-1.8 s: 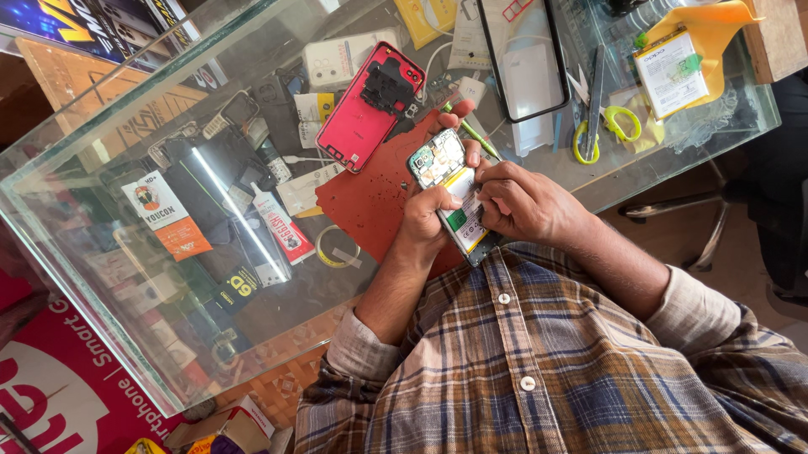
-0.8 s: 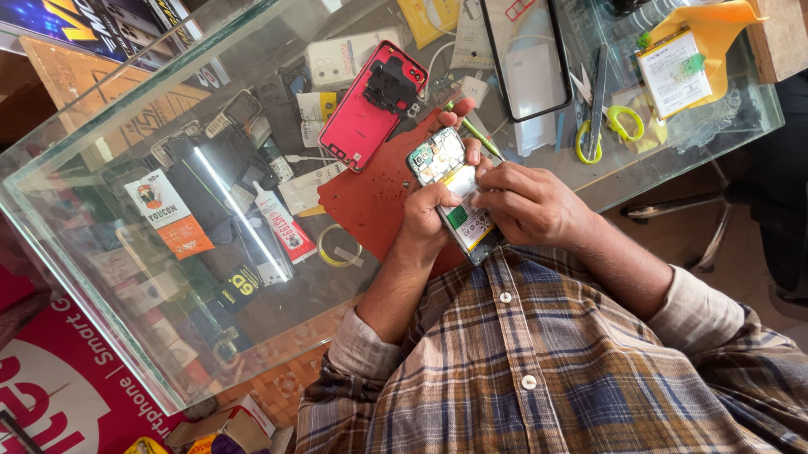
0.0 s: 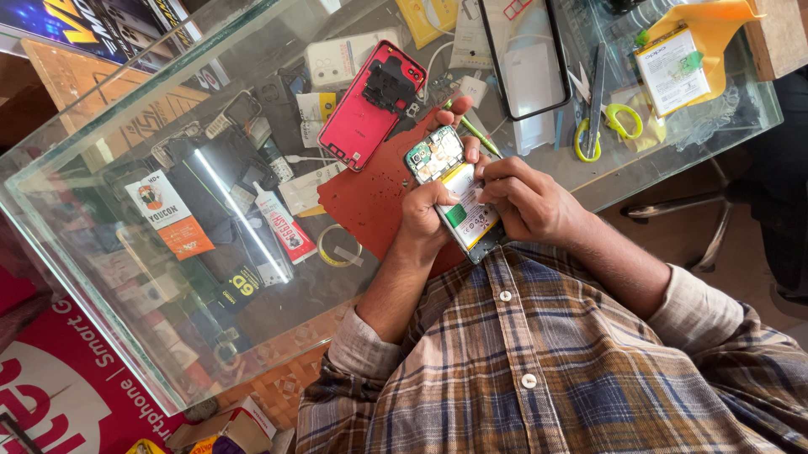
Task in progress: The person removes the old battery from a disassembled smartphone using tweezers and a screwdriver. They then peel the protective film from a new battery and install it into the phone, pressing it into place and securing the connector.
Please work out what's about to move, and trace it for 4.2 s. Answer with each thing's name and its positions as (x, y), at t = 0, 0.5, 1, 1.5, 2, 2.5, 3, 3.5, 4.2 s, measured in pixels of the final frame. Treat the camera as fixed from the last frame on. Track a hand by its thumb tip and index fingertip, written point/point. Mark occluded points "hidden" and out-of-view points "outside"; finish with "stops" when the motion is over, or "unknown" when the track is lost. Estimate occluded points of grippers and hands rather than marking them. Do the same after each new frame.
left hand: (444, 202)/(451, 120) (444, 203)/(451, 123) (444, 204)/(449, 123) (447, 202)/(442, 128) (450, 203)/(444, 123) (449, 204)/(441, 126) (421, 161)/(452, 100) (401, 148)/(463, 103) (405, 152)/(466, 100)
right hand: (495, 194)/(488, 193) (489, 188)/(493, 189) (495, 182)/(498, 184) (488, 199)/(497, 184) (492, 180)/(504, 183) (499, 172)/(510, 177) (564, 181)/(550, 184) (540, 166)/(544, 174) (527, 180)/(524, 178)

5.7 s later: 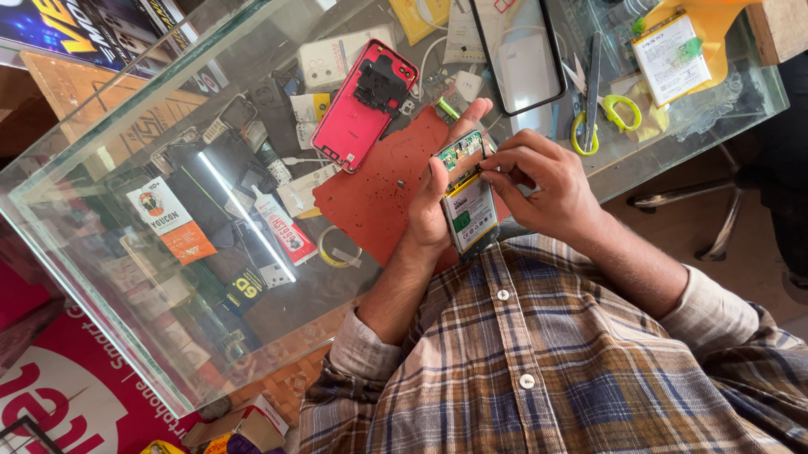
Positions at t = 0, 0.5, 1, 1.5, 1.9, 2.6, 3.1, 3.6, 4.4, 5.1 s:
disassembled smartphone: (466, 190) (469, 194) (451, 190) (447, 192) (447, 191) (453, 194) (446, 193) (437, 186) (443, 189) (449, 189)
white phone battery with yellow edges: (470, 211) (473, 212) (455, 203) (452, 203) (451, 202) (458, 206) (452, 203) (444, 198) (449, 201) (455, 203)
left hand: (423, 162)/(480, 106) (429, 157)/(484, 108) (399, 139)/(446, 100) (408, 136)/(449, 111) (405, 137)/(442, 113) (429, 141)/(456, 111) (426, 147)/(429, 106) (394, 140)/(418, 95) (373, 143)/(425, 90) (377, 139)/(438, 89)
right hand: (488, 177)/(492, 163) (489, 173)/(499, 164) (492, 237)/(487, 222) (484, 232)/(481, 220) (486, 232)/(486, 219) (487, 239)/(484, 224) (490, 217)/(490, 202) (514, 158)/(534, 159) (527, 172)/(529, 167) (518, 181)/(523, 180)

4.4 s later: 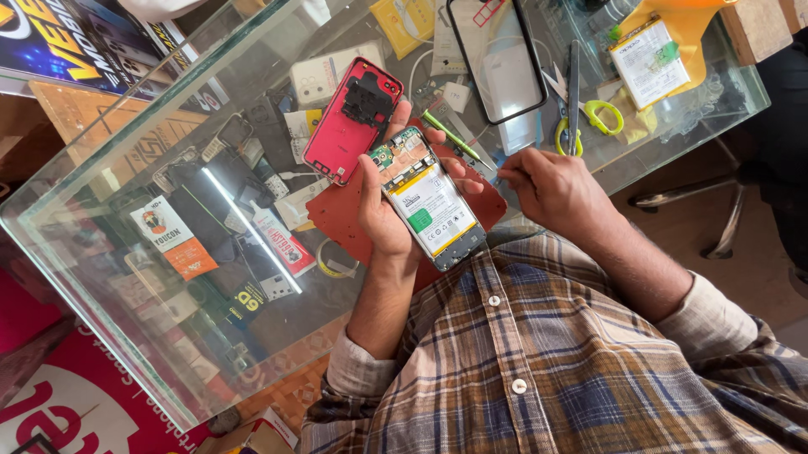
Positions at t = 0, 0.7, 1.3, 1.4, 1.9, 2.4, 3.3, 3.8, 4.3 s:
disassembled smartphone: (427, 198) (432, 198) (436, 198) (434, 198) (441, 200) (443, 190) stops
white phone battery with yellow edges: (433, 209) (439, 211) (443, 212) (440, 212) (445, 212) (448, 206) stops
dark metal tweezers: (573, 98) (573, 98) (573, 98) (573, 98) (568, 100) (543, 253) (548, 259) (537, 270) (540, 293)
left hand: (354, 156)/(404, 102) (357, 152)/(416, 100) (371, 152)/(425, 105) (371, 149)/(422, 106) (370, 147)/(436, 112) (373, 142)/(430, 104) (378, 142)/(432, 100) (378, 146)/(429, 106) (374, 148)/(427, 108)
right hand: (511, 177)/(513, 172) (503, 186)/(509, 185) (504, 197)/(495, 181) (524, 180)/(511, 161) (599, 93)/(576, 88) (516, 249)/(519, 242) (500, 251)/(509, 252) (497, 253)/(502, 255) (499, 282)/(503, 269)

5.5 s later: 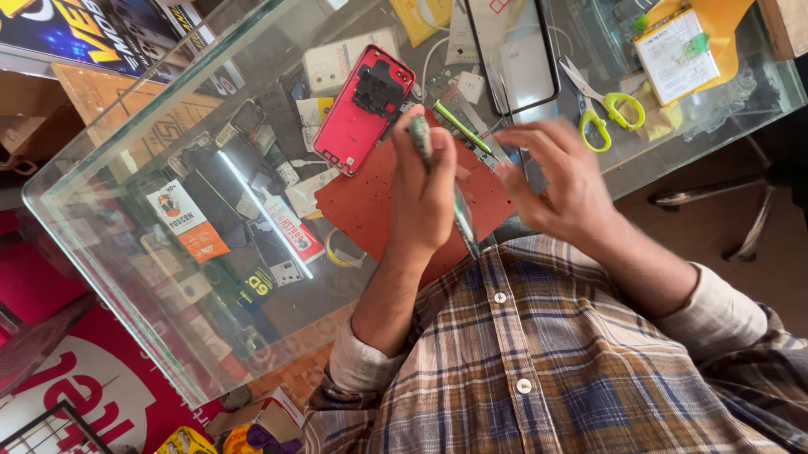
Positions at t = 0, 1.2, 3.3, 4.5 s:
disassembled smartphone: (447, 187) (437, 169) (421, 157) (427, 157)
white phone battery with yellow edges: (461, 212) (696, 69) hidden hidden
left hand: (446, 134)/(422, 108) (392, 143)/(439, 116) (416, 176)/(399, 114) (430, 196)/(408, 183)
right hand: (508, 168)/(499, 142) (665, 111)/(682, 63) (798, 60)/(762, 67) (460, 108)/(459, 104)

